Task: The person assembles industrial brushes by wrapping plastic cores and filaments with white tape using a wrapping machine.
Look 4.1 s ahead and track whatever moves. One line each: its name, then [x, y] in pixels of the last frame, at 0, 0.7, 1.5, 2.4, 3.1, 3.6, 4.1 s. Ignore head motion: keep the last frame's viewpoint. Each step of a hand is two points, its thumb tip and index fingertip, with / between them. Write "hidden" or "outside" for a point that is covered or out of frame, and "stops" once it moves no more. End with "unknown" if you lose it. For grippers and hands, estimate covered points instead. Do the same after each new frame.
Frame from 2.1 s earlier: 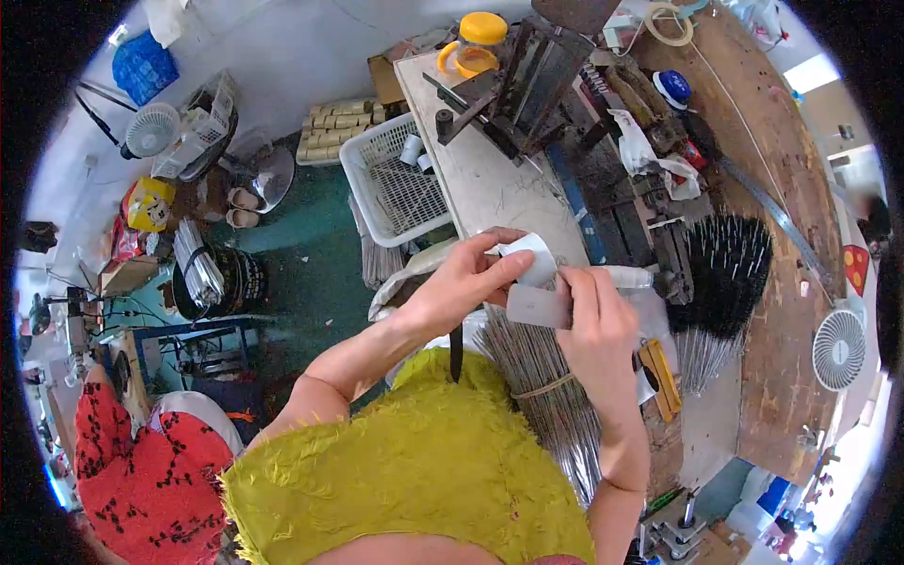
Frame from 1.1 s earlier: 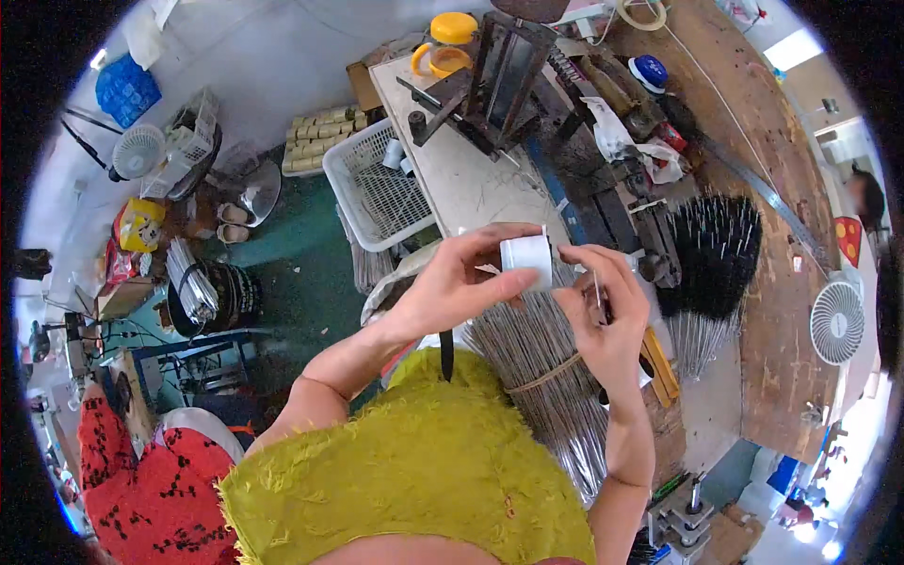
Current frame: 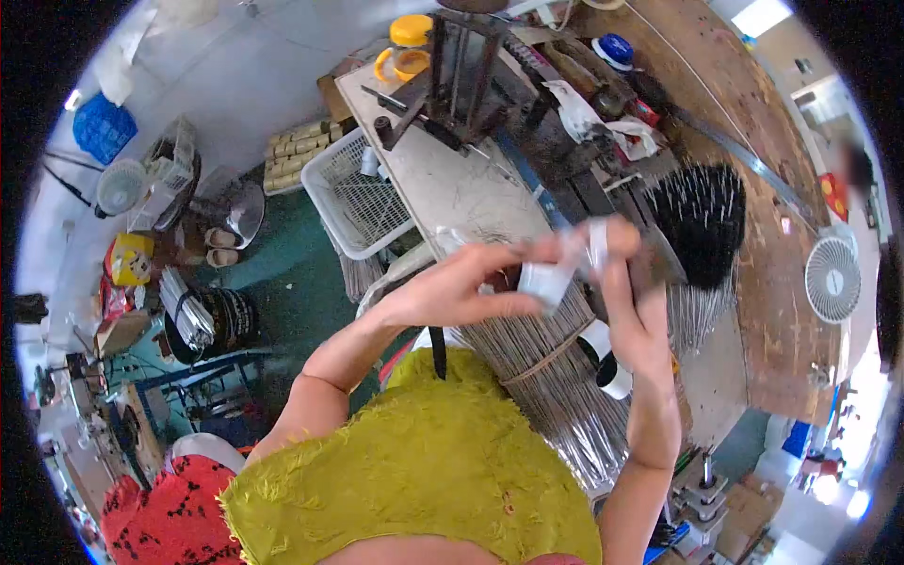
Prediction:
flat metal plate: [646, 268] [622, 274] [513, 374] [577, 211] [530, 69] [552, 55] [591, 1]
black bristle bundle in white wrap: [544, 282] [527, 243] [533, 257] [472, 304] [447, 145] [452, 139] [460, 141]
white paper strip: hidden hidden [524, 298] [501, 235] [411, 162] [414, 170] [427, 160]
left hand: [533, 301]/[551, 247] [505, 207]/[545, 244] [533, 229]/[552, 238] [442, 297]/[513, 291] [425, 152]/[433, 132] [418, 153]/[446, 119] [468, 131]/[456, 120]
right hand: [591, 274]/[586, 254] [593, 299]/[594, 284] [534, 343]/[530, 329] [560, 196]/[541, 210] [514, 65]/[519, 31] [510, 37]/[510, 26] outside

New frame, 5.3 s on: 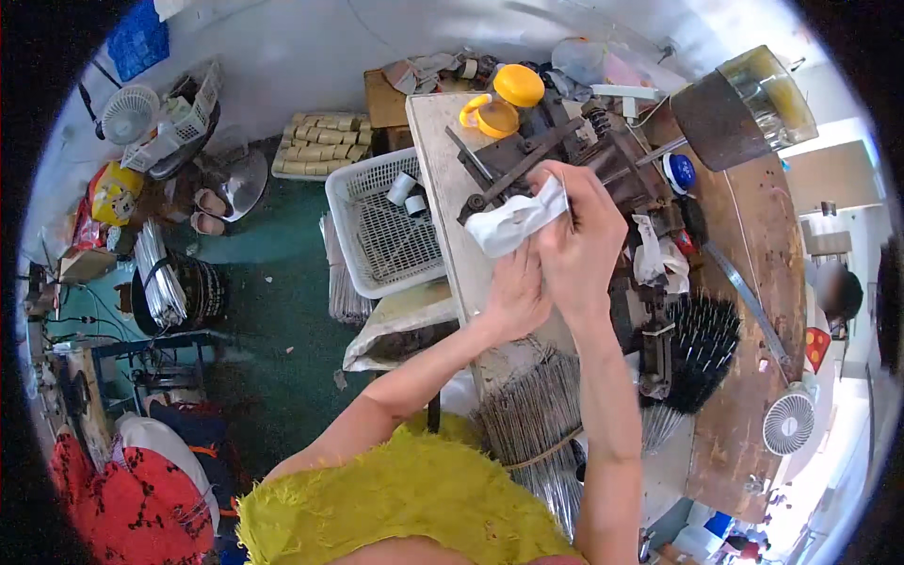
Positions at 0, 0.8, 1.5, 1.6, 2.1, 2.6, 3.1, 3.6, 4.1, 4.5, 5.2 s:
flat metal plate: hidden [411, 316] [499, 388] [481, 395] [372, 475] [540, 401] [535, 423] [417, 336] [633, 257] [632, 124] [707, 452]
metal weight block on a rod: [737, 110] [737, 110] [737, 110] [737, 110] [737, 110] hidden hidden hidden hidden [676, 111] [740, 132]
white paper strip: [514, 220] [433, 288] [508, 318] [504, 323] [401, 363] [430, 315] hidden hidden hidden hidden hidden
left hand: [562, 279]/[546, 226] [563, 283]/[533, 224] [483, 284]/[492, 265] [508, 263]/[520, 227] [517, 271]/[528, 227] [405, 354]/[397, 365] [402, 341]/[395, 328] [378, 317]/[390, 293] [417, 278]/[422, 272] [524, 167]/[511, 135] [578, 447]/[592, 412]
right hand: [552, 199]/[545, 174] [433, 294]/[434, 286] [519, 375]/[510, 355] [509, 381]/[501, 363] [382, 459]/[364, 444] [517, 400]/[510, 388] [515, 417]/[506, 410] [441, 337]/[438, 319] [624, 232]/[635, 209] [627, 112]/[619, 103] [705, 435]/[698, 410]

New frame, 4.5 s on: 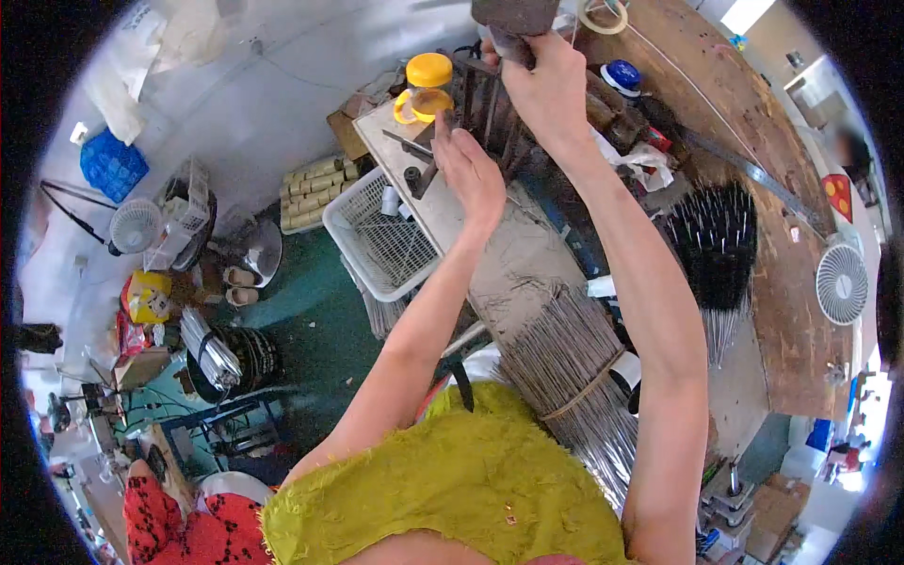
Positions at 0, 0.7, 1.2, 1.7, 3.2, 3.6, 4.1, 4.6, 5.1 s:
flat metal plate: [513, 48] [748, 333] [666, 426] [653, 418] [642, 430] [628, 429] [670, 441] [641, 363] [612, 388]
black bristle bundle in white wrap: [624, 373] [639, 365] [631, 364] [645, 378] [638, 374] [639, 376] [620, 377] [619, 350] [597, 277]
metal weight block on a rod: [514, 13] outside stops
left hand: [459, 132]/[440, 112] [625, 380]/[627, 338] [604, 384]/[620, 346] [604, 394]/[641, 353] [591, 383]/[642, 369] [587, 375]/[637, 376] [603, 387]/[619, 336] [602, 368]/[628, 319] [594, 300]/[595, 248]
right hand: [501, 41]/[493, 38] [737, 312]/[719, 288] [657, 401]/[651, 392] [631, 403]/[656, 371] [632, 398]/[649, 386] [637, 398]/[649, 391] [640, 399]/[658, 389] [646, 360]/[647, 345] [614, 388]/[614, 378]

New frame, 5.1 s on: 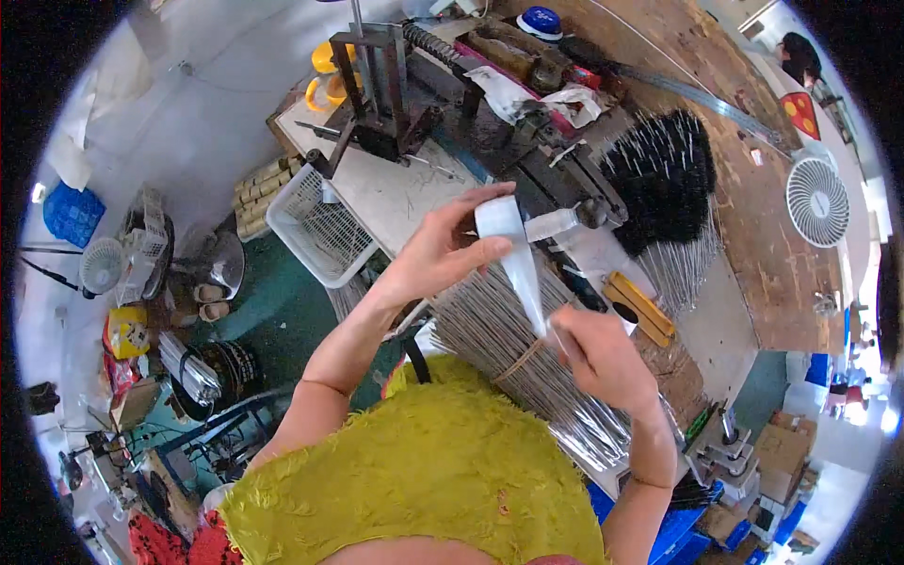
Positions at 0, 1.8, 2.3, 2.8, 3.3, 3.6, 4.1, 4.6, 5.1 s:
flat metal plate: [557, 343] [560, 231] [453, 36] outside outside outside [390, 110] [403, 250] [453, 292]
black bristle bundle in white wrap: [501, 225] [330, 262] [368, 147] [380, 141] [395, 139] [390, 138] [383, 137] [375, 136] [375, 136]
white paper strip: [525, 282] [477, 246] [289, 222] [340, 196] [357, 179] [355, 180] [376, 159] [374, 239] [404, 305]
left hand: [512, 251]/[511, 197] [278, 263]/[346, 229] [323, 163]/[353, 128] [342, 156]/[367, 123] [398, 120]/[368, 109] [387, 123]/[354, 113] [466, 185]/[427, 151] [433, 208]/[395, 173] [435, 249]/[398, 176]
right hand: [560, 344]/[556, 332] [545, 176]/[527, 210] [420, 27]/[417, 18] outside outside outside [365, 117]/[348, 105] [413, 237]/[398, 222] [428, 314]/[414, 296]

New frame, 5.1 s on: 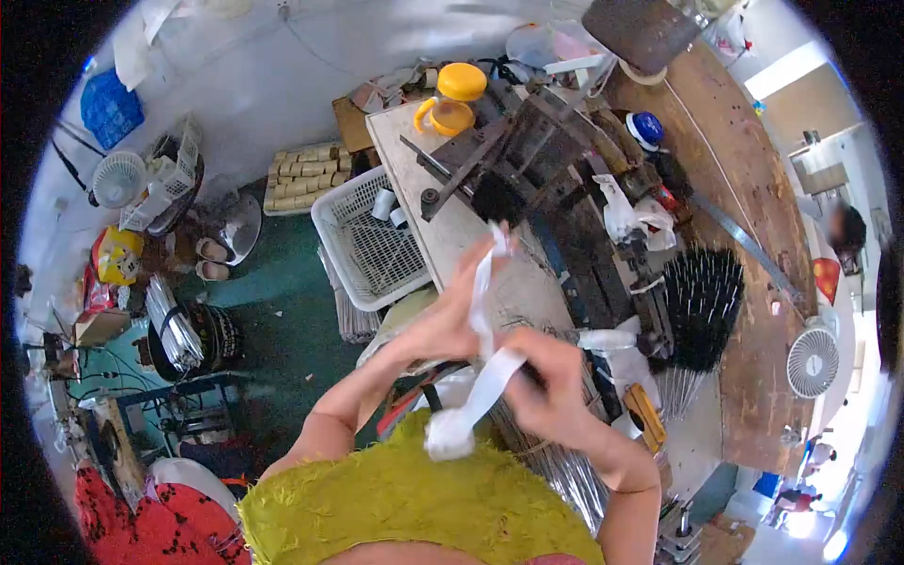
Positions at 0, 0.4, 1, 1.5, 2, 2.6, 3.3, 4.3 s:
flat metal plate: [531, 377] [607, 408] [605, 468] [582, 495] [576, 490] [582, 490] [601, 486] [577, 480]
black bristle bundle in white wrap: [610, 446] [608, 446] [607, 445] [598, 451] [596, 443] [595, 443] [595, 430] [590, 431]
white paper strip: [480, 374] [412, 304] hidden hidden hidden hidden hidden hidden
left hand: [504, 320]/[501, 242] [434, 327]/[437, 328] [392, 345]/[377, 336] [548, 436]/[562, 419] [574, 459]/[608, 426] [565, 451]/[606, 424] [582, 457]/[612, 415] [577, 462]/[600, 417]
right hand: [499, 389]/[494, 371] [575, 395]/[576, 377] [592, 456]/[622, 449] [574, 470]/[614, 460] [569, 461]/[604, 459] [575, 460]/[612, 451] [586, 458]/[604, 449] [585, 461]/[607, 451]

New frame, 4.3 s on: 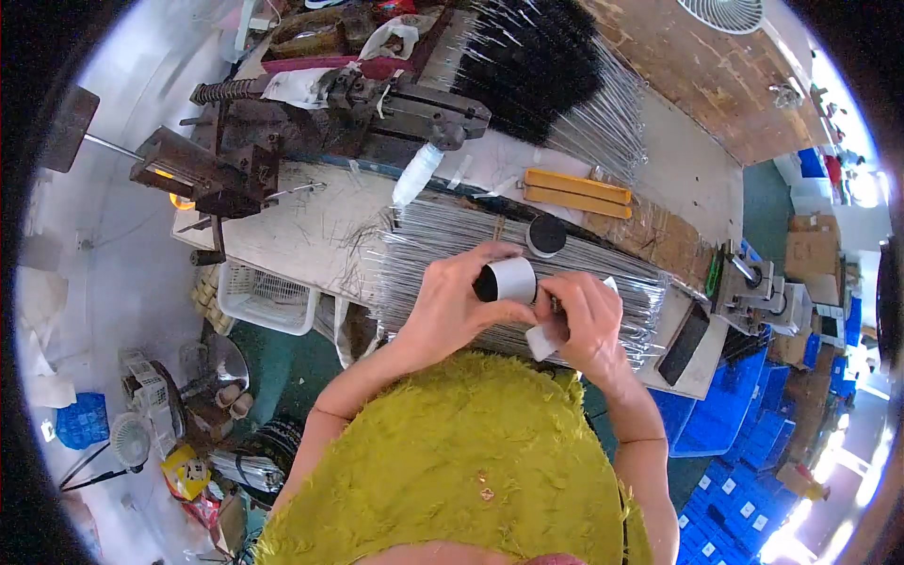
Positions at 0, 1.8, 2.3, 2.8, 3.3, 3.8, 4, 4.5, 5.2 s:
flat metal plate: [548, 336] hidden [497, 371] [484, 386] [466, 404] [297, 111] [369, 140] [216, 73] [135, 67]
black bristle bundle in white wrap: [506, 281] [409, 229] [393, 212] [379, 285] [316, 218] [377, 281] [243, 381] [223, 258] [223, 206]
white paper strip: hidden hidden [428, 281] [423, 200] [372, 322] [255, 136] [252, 185] [206, 345] [251, 271]
left hand: [530, 319]/[515, 253] [408, 249]/[406, 221] [364, 197]/[396, 199] [338, 281]/[395, 208] [295, 224]/[324, 204] [347, 274]/[391, 242] [220, 381]/[220, 341] [213, 273]/[205, 240] [210, 242]/[214, 198]
right hand: [548, 306]/[550, 283] [474, 303]/[441, 277] [482, 343]/[459, 338] [493, 174]/[479, 145] [447, 382]/[400, 384] [231, 91]/[235, 74] [313, 94]/[308, 111] [179, 92]/[183, 83] [108, 83]/[124, 103]

